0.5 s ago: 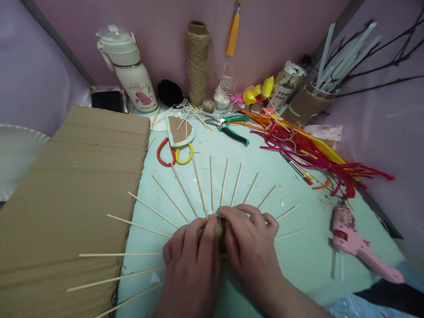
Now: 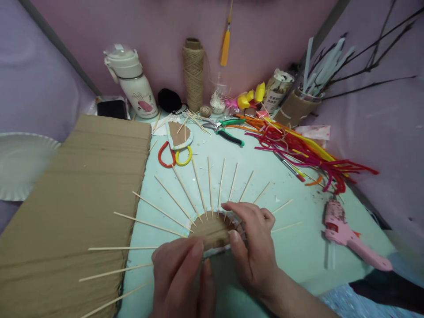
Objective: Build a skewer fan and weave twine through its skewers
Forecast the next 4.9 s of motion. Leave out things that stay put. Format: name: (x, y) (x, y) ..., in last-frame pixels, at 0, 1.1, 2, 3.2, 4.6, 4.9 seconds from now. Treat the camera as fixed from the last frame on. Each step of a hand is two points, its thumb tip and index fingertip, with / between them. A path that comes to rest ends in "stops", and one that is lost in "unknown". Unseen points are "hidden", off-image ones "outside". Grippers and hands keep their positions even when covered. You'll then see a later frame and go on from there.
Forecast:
cardboard semicircle with radiating skewers: (212, 232) (217, 234) (216, 234) (202, 252) (222, 217) (222, 217)
left hand: (201, 256)/(205, 239) (209, 237)/(213, 209) (210, 238)/(214, 207) (210, 299)/(225, 294) (201, 251)/(206, 207) (215, 241)/(219, 198)
right hand: (236, 231)/(227, 208) (223, 244)/(219, 224) (220, 243)/(218, 225) (203, 158)/(201, 159) (277, 283)/(267, 279) (274, 292)/(267, 288)

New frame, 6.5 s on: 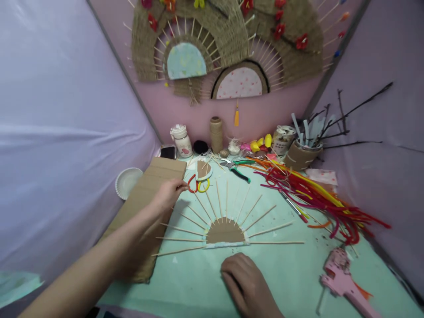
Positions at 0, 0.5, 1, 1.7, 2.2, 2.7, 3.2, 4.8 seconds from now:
floral fabric-covered cardboard semicircle: (203, 169) (203, 169) (195, 160) (227, 259) (223, 266) (237, 306) outside (185, 288)
pink hot glue gun: (344, 283) (344, 283) (344, 283) (344, 283) (344, 283) (344, 283) (344, 283) (385, 315)
left hand: (189, 186)/(188, 190) (197, 163)/(194, 162) (197, 149)/(195, 149) (206, 229)/(214, 232) (186, 270)/(190, 273) outside/(241, 261) outside/(265, 314) outside/(191, 263)
right hand: (227, 272)/(222, 275) (226, 263)/(223, 269) (227, 263)/(225, 269) (241, 272)/(232, 248) (234, 268)/(232, 252) (234, 264)/(228, 253) (243, 307)/(234, 279) outside

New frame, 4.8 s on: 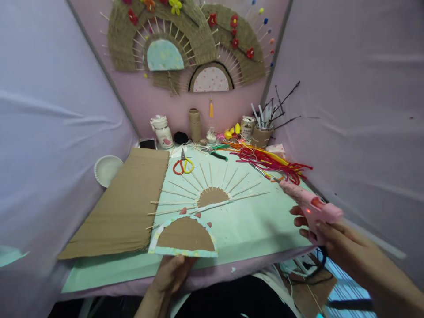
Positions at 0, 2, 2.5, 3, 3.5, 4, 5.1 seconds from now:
floral fabric-covered cardboard semicircle: (184, 237) (195, 241) (196, 241) (195, 240) (196, 239) (195, 238) (195, 232)
pink hot glue gun: (313, 208) (217, 235) (217, 230) (220, 224) (220, 221) (220, 217) (242, 219)
left hand: (182, 254)/(187, 218) (196, 271)/(196, 213) (196, 271)/(197, 215) (197, 266)/(199, 215) (195, 264)/(195, 212) (194, 262)/(196, 212) (196, 255)/(194, 211)
right hand: (311, 218)/(297, 211) (215, 247)/(225, 266) (216, 239)/(224, 261) (219, 233)/(223, 249) (219, 230)/(220, 243) (221, 226)/(228, 244) (244, 228)/(243, 238)

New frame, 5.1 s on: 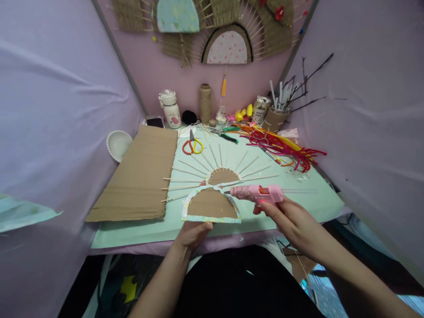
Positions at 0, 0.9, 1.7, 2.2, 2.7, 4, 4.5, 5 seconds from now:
pink hot glue gun: (260, 194) (258, 190) (262, 193) (266, 196) (271, 203) (239, 215) (253, 212) (264, 210)
left hand: (214, 223)/(208, 187) (214, 225)/(210, 190) (214, 224)/(210, 191) (214, 222)/(208, 188) (212, 217)/(197, 183) (220, 225)/(205, 187) (219, 224)/(202, 185) unknown
right hand: (262, 201)/(258, 211) (259, 196)/(261, 212) (263, 201)/(262, 211) (268, 201)/(270, 218) (272, 211)/(274, 225) (241, 225)/(233, 226) (254, 223)/(240, 221) (267, 219)/(263, 230)

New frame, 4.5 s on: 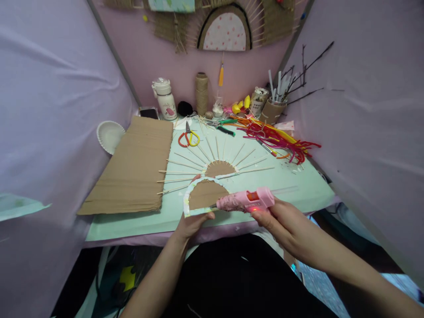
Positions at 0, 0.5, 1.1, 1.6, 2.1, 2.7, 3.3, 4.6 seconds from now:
floral fabric-covered cardboard semicircle: (207, 195) (206, 195) (205, 195) (185, 174) (221, 165) (220, 169) (222, 170) (224, 169)
pink hot glue gun: (249, 201) (259, 200) (267, 198) (304, 177) (294, 182) (301, 183) stops
right hand: (250, 212)/(236, 210) (262, 208)/(259, 219) (270, 207)/(256, 205) (303, 184)/(289, 173) (298, 187)/(300, 183) (301, 185)/(309, 180) (253, 190)/(250, 180) (248, 169)/(245, 170)

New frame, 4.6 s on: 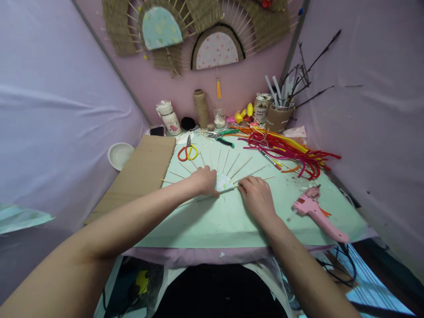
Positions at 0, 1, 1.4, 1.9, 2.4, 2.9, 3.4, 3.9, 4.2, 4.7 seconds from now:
cardboard semicircle with radiating skewers: (218, 183) (218, 183) (218, 183) (218, 183) (218, 183) (211, 186) (206, 185) (185, 140) (192, 143) (194, 148)
floral fabric-covered cardboard semicircle: (221, 184) (218, 185) (210, 187) (210, 187) (210, 187) (210, 187) (205, 187) (184, 143) (191, 147) (193, 152)
left hand: (220, 197)/(214, 176) (225, 199)/(215, 167) (237, 214)/(218, 184) (233, 212)/(212, 183) (232, 210)/(213, 183) (220, 223)/(220, 203) (196, 198)/(197, 191) (165, 152)/(163, 143) (177, 154)/(175, 146) (180, 153)/(180, 145)
right hand: (241, 186)/(239, 186) (241, 186)/(239, 178) (220, 186)/(214, 177) (218, 188)/(207, 179) (219, 187)/(208, 178) (215, 194)/(204, 174) (210, 197)/(199, 169) (196, 159)/(202, 155) (200, 145)/(201, 143) (202, 148)/(203, 147)

